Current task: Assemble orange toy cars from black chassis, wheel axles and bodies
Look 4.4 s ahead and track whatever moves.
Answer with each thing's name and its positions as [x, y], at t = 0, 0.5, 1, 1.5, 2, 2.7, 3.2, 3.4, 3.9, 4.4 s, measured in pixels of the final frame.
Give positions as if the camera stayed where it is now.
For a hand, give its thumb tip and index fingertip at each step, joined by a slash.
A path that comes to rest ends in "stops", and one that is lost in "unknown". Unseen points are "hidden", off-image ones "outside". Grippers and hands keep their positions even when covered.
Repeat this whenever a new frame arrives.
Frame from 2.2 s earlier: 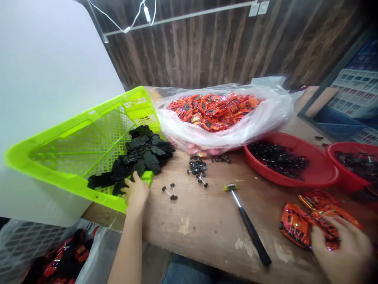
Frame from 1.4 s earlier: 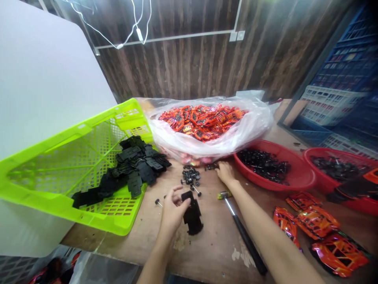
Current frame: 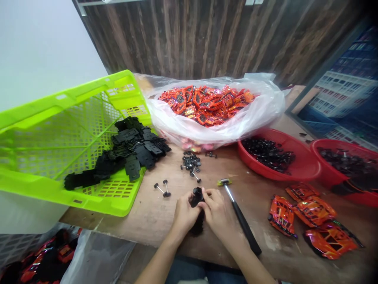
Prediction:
black car chassis: [197, 211] [163, 222] [168, 202] [173, 197] [170, 193] [192, 191] [196, 192] [198, 193] [212, 197] [216, 201]
orange toy car body: hidden hidden hidden hidden hidden hidden [217, 116] [233, 113] [219, 202] [223, 202]
wheel axle with gearbox: [198, 193] [169, 203] [163, 190] [170, 184] [163, 184] [183, 182] [189, 181] [191, 181] hidden hidden
thin axle with black wheels: [167, 188] [167, 188] [176, 188] [185, 188] [185, 195] [198, 196] [201, 200] [202, 201] hidden hidden
left hand: [204, 203]/[202, 200] [172, 212]/[169, 206] [172, 193]/[167, 186] [177, 187]/[174, 184] [174, 185]/[169, 182] [193, 185]/[188, 182] unknown
right hand: [206, 199]/[200, 188] [172, 204]/[167, 193] [178, 197]/[172, 183] [191, 194]/[186, 184] [185, 199]/[189, 181] [219, 145]/[216, 136] [211, 114]/[214, 109] [225, 123]/[232, 116] [215, 208]/[225, 192] [218, 210]/[227, 196]

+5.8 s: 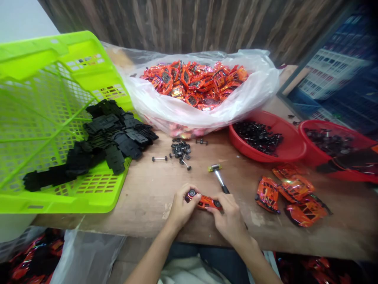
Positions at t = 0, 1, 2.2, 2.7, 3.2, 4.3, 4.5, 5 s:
small mallet with black handle: [227, 192] [227, 192] [234, 234] [224, 207] stops
black car chassis: [203, 200] [206, 204] [199, 195] [217, 202] [244, 186] [250, 182] stops
black car chassis: hidden hidden hidden hidden hidden [183, 180] [181, 180] [195, 192]
orange toy car body: [204, 203] [206, 199] [199, 204] [218, 198] [244, 180] [251, 177] stops
wheel axle with gearbox: [201, 142] [201, 142] [201, 142] [201, 142] [201, 142] [208, 152] [211, 152] [199, 177]
left hand: [200, 198]/[199, 196] [208, 207]/[208, 198] [197, 192]/[194, 185] [209, 206]/[223, 188] [178, 180]/[173, 164] [179, 176]/[177, 173] [180, 171]/[180, 170] [201, 186]/[198, 183]
right hand: [213, 207]/[211, 204] [213, 210]/[209, 200] [244, 256]/[234, 260] [225, 207]/[224, 188] [245, 195]/[242, 186] [204, 156]/[210, 151] [207, 155]/[212, 152] [199, 183]/[201, 177]

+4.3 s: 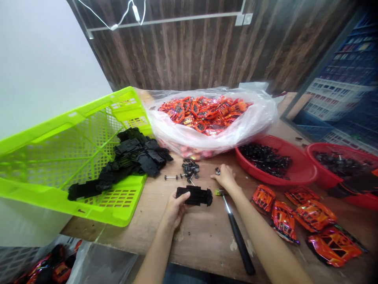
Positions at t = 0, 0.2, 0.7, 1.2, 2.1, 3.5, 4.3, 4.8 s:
black car chassis: [194, 196] [193, 197] [205, 209] [198, 214] [193, 195] [160, 202] [171, 202] [185, 198]
orange toy car body: hidden hidden hidden hidden hidden [182, 193] [208, 212] [218, 218]
wheel axle with gearbox: [217, 171] [220, 171] [209, 193] [205, 197] [185, 190] [152, 194] [161, 195] [173, 190]
thin axle with black wheels: hidden hidden hidden hidden [203, 200] [167, 208] [179, 208] [193, 203]
left hand: [190, 192]/[188, 189] [191, 187]/[191, 187] [211, 204]/[208, 200] [205, 211]/[200, 207] [195, 193]/[187, 190] [163, 195]/[158, 192] [172, 196]/[172, 193] [184, 193]/[180, 191]
right hand: [213, 174]/[218, 170] [216, 174]/[221, 171] [209, 200]/[211, 195] [203, 207]/[201, 196] [201, 210]/[200, 211] [209, 194]/[200, 193] [205, 202]/[203, 202] [227, 218]/[219, 199]

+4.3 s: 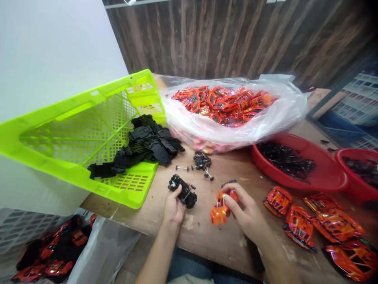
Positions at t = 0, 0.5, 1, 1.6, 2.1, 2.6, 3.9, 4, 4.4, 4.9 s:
black car chassis: [182, 192] [196, 189] [209, 196] [202, 196] [208, 203] [228, 209] [222, 205] [222, 205] [228, 220] [229, 217]
orange toy car body: [223, 207] [229, 213] [227, 207] [228, 206] [237, 212] [233, 211] [225, 214] [225, 213] [230, 217] [230, 213]
wheel axle with gearbox: [175, 183] [187, 180] [199, 187] [194, 186] [205, 189] hidden hidden hidden hidden hidden
thin axle with black wheels: [190, 198] [205, 195] [218, 204] [211, 203] [211, 213] hidden hidden hidden hidden hidden
left hand: [184, 186]/[183, 183] [196, 184]/[192, 182] [210, 192]/[202, 187] [205, 191]/[195, 186] [204, 198]/[200, 192] [229, 209]/[226, 206] [224, 208]/[223, 199] [223, 207]/[223, 201] [228, 221]/[224, 196] [229, 218]/[227, 211]
right hand: [221, 196]/[218, 195] [240, 214]/[232, 195] [217, 210]/[224, 193] [218, 210]/[231, 195] [229, 219]/[239, 205] [227, 219]/[234, 201] [232, 206]/[231, 213] [232, 210]/[230, 213] [240, 213]/[232, 211] [237, 223]/[231, 214]

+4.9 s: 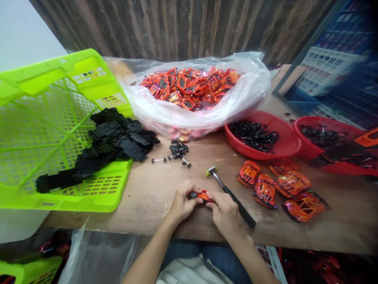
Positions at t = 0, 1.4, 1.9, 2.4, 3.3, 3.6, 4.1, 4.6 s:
small mallet with black handle: [229, 193] hidden hidden [236, 208] [223, 194] stops
black car chassis: [203, 200] [199, 191] [198, 191] [198, 189] [210, 204] [223, 204] [221, 200] [248, 202]
orange toy car body: [204, 196] [200, 199] [199, 199] [198, 197] [211, 201] [223, 199] [221, 196] [249, 198]
left hand: [203, 201]/[200, 195] [193, 189]/[193, 182] [193, 188]/[193, 182] [194, 188]/[192, 171] [198, 207]/[214, 194] [213, 208]/[215, 189] [208, 204]/[212, 192] [207, 200]/[209, 182]

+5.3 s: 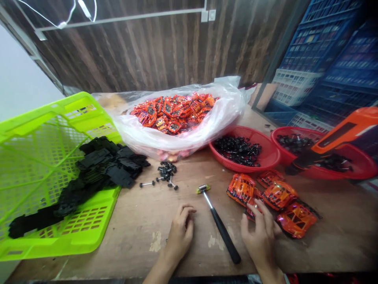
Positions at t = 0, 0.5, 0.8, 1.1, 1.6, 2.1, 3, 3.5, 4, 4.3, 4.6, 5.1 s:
black car chassis: hidden hidden [126, 172] [119, 181] [161, 182] [167, 178] [178, 191] [175, 188] [177, 191] [180, 194] [180, 197] [180, 198]
wheel axle with gearbox: hidden hidden hidden hidden hidden hidden hidden [202, 171] [207, 176] [205, 174] [181, 182] [184, 184]
clear plastic bag of orange car bodies: [179, 120] [179, 120] [179, 120] [179, 120] [176, 123] [175, 125] [170, 122] stops
left hand: [190, 218]/[197, 214] [135, 185]/[128, 177] [126, 178]/[119, 167] [115, 188]/[108, 178] [157, 186]/[152, 178] [165, 180]/[157, 176] [177, 187]/[178, 182] [178, 184]/[176, 180] [180, 186]/[178, 184] [183, 189]/[182, 186] [185, 191]/[186, 184] [185, 195]/[187, 189]
right hand: [246, 215]/[249, 206] [213, 236]/[207, 228] [206, 235]/[198, 229] [176, 201]/[166, 195] [175, 153]/[174, 150] [217, 130]/[218, 130] [219, 145]/[224, 146] [208, 170]/[209, 173] [209, 176]/[204, 174] [202, 177]/[200, 173] [185, 189]/[182, 179] [190, 191]/[187, 178]

